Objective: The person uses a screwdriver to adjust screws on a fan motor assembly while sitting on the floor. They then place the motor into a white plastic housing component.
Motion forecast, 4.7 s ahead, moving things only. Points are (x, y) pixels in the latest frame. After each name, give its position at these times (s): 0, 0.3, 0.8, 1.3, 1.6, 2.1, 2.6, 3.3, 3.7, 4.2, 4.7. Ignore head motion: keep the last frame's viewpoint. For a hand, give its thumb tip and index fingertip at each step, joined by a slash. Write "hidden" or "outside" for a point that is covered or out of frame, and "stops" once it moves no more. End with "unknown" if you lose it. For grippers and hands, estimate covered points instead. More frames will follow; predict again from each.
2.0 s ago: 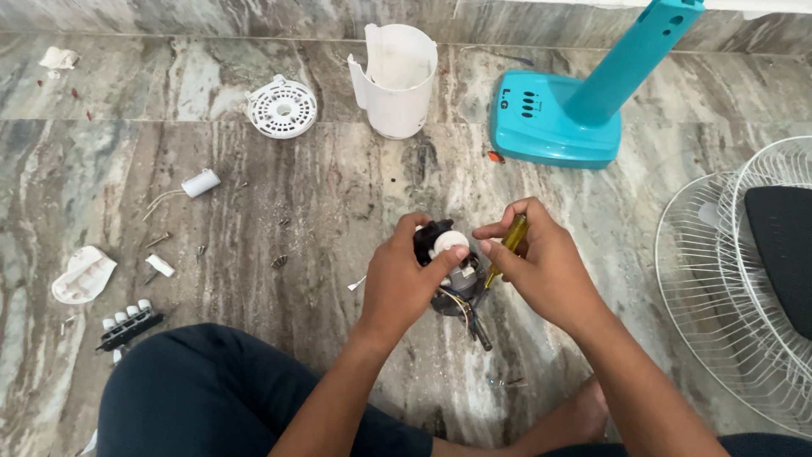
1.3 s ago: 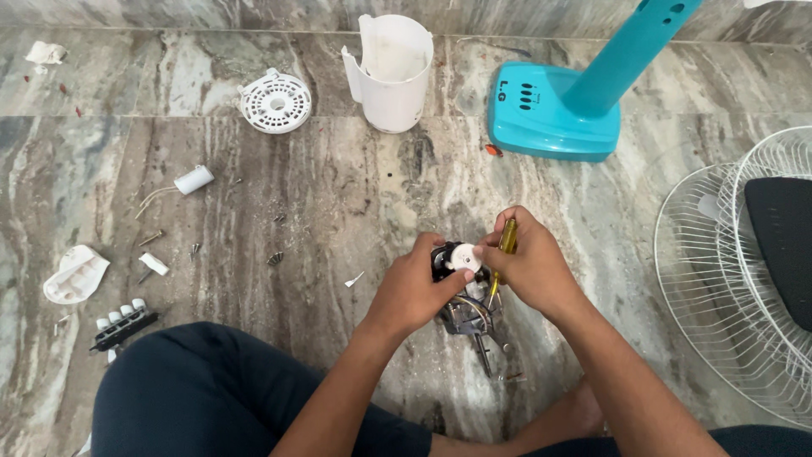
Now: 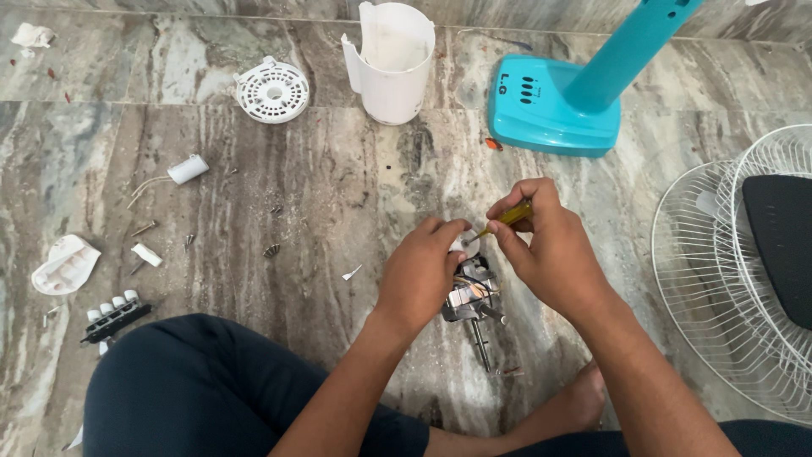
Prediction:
yellow-handled screwdriver: (505, 220) (502, 225) (502, 224) (502, 225) (505, 226) (505, 227) (502, 226) (494, 230) (496, 235) (490, 235) (478, 241)
right hand: (494, 225)/(514, 199) (481, 234)/(506, 216) (493, 231)/(499, 221) (478, 231)/(503, 229) (479, 226)/(506, 226) (488, 233)/(499, 228) (478, 236)/(500, 227) (507, 226)/(503, 217) (502, 240)/(497, 230) (494, 240)/(491, 228) (495, 250)/(487, 243)

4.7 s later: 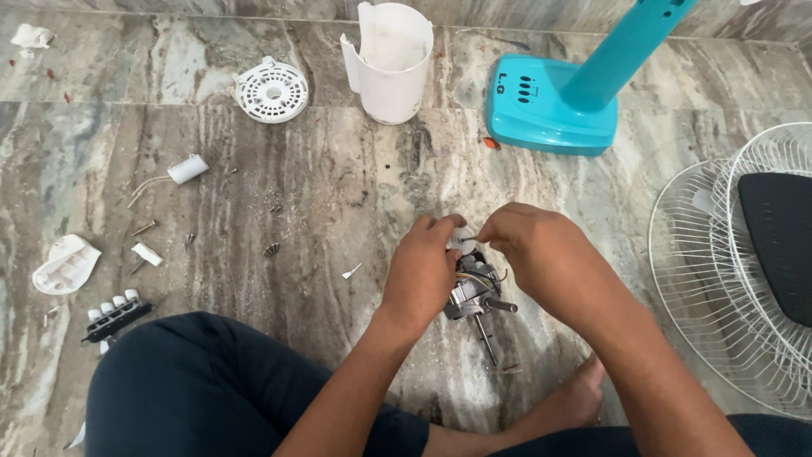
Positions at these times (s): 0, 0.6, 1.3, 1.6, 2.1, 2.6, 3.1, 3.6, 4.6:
grey metal fan motor: (469, 282) (469, 282) (474, 281) (472, 281) (465, 293) (461, 302) (458, 301) (469, 288) (467, 283)
yellow-handled screwdriver: (477, 237) (479, 236) (483, 236) (482, 237) (555, 230) (571, 289) (543, 291) (547, 274) (596, 248)
left hand: (458, 254)/(463, 224) (452, 253)/(460, 223) (449, 255)/(454, 219) (448, 258)/(448, 223) (443, 271)/(441, 235) (436, 285)/(438, 248) (437, 281)/(436, 244) (438, 277)/(435, 246) (420, 254)/(414, 226)
right hand: (493, 246)/(485, 239) (486, 239)/(484, 231) (485, 238)/(482, 232) (476, 239)/(484, 234) (543, 216)/(553, 194) (561, 266)/(564, 246) (548, 266)/(541, 248) (552, 253)/(542, 248) (585, 241)/(596, 231)

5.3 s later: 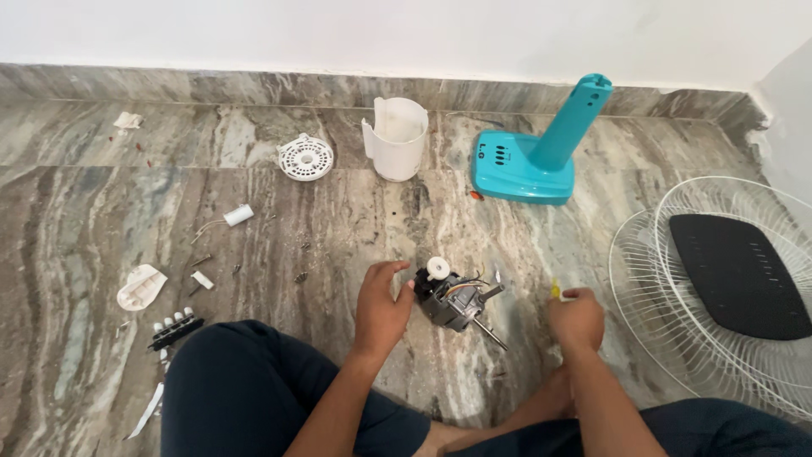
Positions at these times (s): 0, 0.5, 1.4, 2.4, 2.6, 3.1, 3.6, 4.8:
yellow-handled screwdriver: (556, 293) (529, 307) stops
white plastic motor housing: (397, 138) (397, 138) (397, 138) (397, 138) (397, 138) (413, 188) (411, 196) (389, 263)
left hand: (409, 283)/(405, 264) (409, 287)/(405, 268) (382, 262)/(377, 244) (383, 262)/(380, 243) (384, 252)/(379, 232) (400, 221)/(372, 167) (415, 235)/(400, 225) (398, 288)/(379, 261)
right hand: (551, 299)/(567, 295) (529, 275)/(534, 274) (488, 262)/(490, 257) (515, 252)/(517, 245) (504, 240)/(508, 230) (431, 244)/(447, 183) (432, 256)/(436, 205) (484, 295)/(507, 245)

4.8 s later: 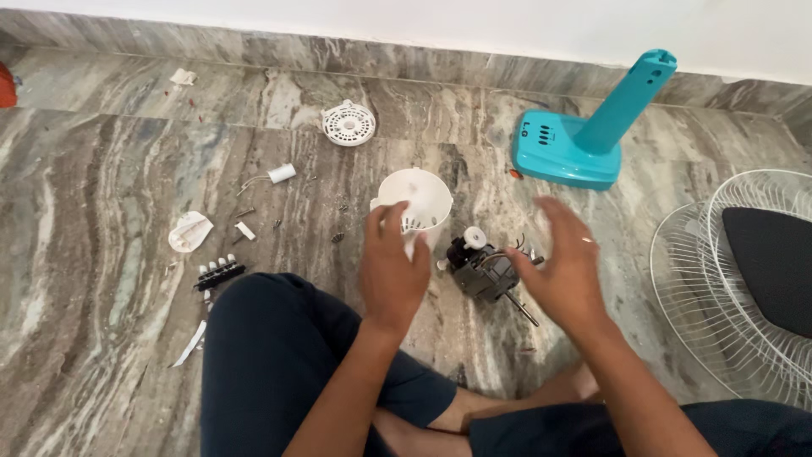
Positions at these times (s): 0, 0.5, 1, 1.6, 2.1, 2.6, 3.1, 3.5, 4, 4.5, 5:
grey metal fan motor: (483, 269) (486, 261) (497, 254) (551, 217) (528, 238) (518, 248) (502, 256) (508, 260) (507, 269) stops
black gearbox cover with white pin: (444, 264) (444, 264) (444, 264) (444, 264) (470, 229) (470, 230) (466, 237) (474, 231) stops
left hand: (420, 236)/(403, 206) (470, 292)/(463, 243) (471, 267)/(478, 234) (420, 222)/(387, 181) (465, 269)/(466, 231) (454, 253)/(456, 228) (451, 255)/(456, 248) (463, 255)/(465, 224) (473, 244)/(470, 244) stops
right hand: (512, 253)/(543, 200) (487, 294)/(495, 252) (482, 284)/(496, 253) (569, 231)/(549, 223) (547, 238)/(527, 247) (540, 248)/(519, 261) (514, 262)/(517, 265) (522, 261)/(508, 272) (540, 258)/(502, 275) (535, 256)/(495, 278) (535, 255)/(496, 277)

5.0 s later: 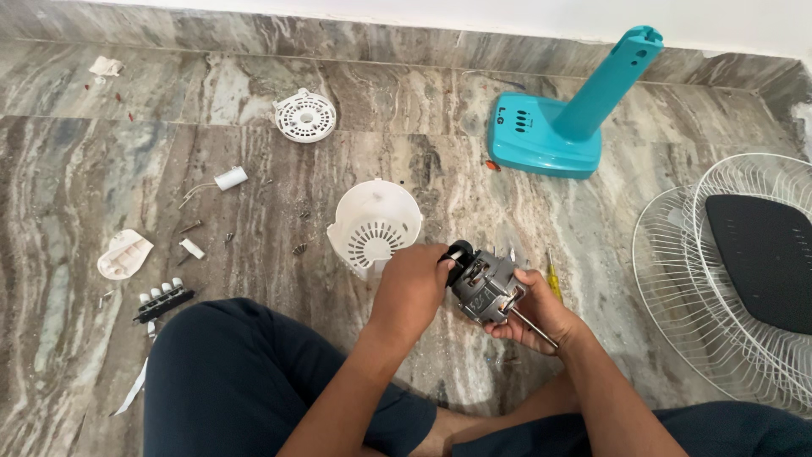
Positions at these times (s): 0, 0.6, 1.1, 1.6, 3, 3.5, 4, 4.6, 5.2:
grey metal fan motor: (485, 284) (480, 300) (473, 308) (481, 306) (484, 283) (487, 284) (484, 282) (490, 281) (495, 265)
black gearbox cover with white pin: (452, 260) (449, 271) hidden hidden (455, 273) (456, 272) (457, 272) (466, 272) (466, 265)
left hand: (451, 261)/(448, 260) (474, 271)/(464, 262) (468, 266)/(449, 275) (476, 256)/(451, 270) (448, 230)/(456, 259) (461, 302)/(454, 256) (458, 297)/(452, 248) (469, 304)/(458, 253) (465, 292)/(458, 250)
right hand: (517, 267)/(478, 289) (504, 275)/(473, 309) (496, 277)/(476, 332) (538, 266)/(535, 248) (480, 253)/(480, 252) (478, 251)/(479, 250) (481, 249)/(484, 242) (492, 243)/(496, 236) (473, 290)/(473, 274)

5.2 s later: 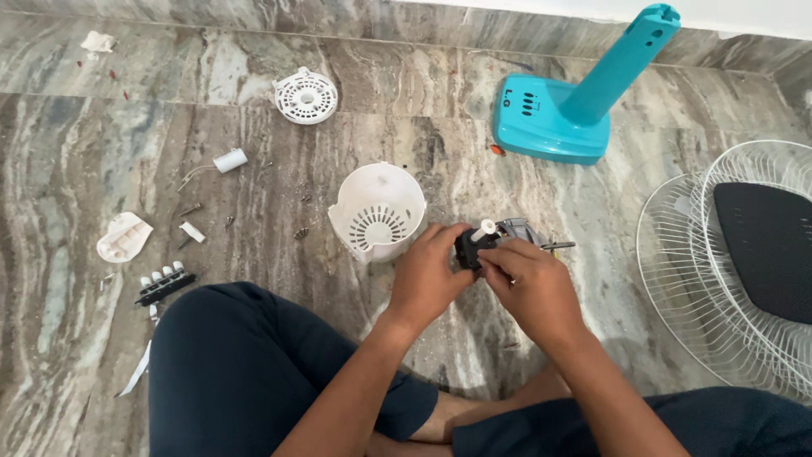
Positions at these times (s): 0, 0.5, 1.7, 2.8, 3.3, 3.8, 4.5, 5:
yellow-handled screwdriver: (561, 270) (561, 270) (556, 268) (530, 222) (517, 228) stops
right hand: (485, 268)/(485, 251) (487, 277)/(480, 262) (557, 289)/(567, 272) (525, 230)/(537, 203) (517, 238)/(524, 214) (515, 248)/(518, 224) (516, 233)/(522, 210) (516, 234)/(521, 209)

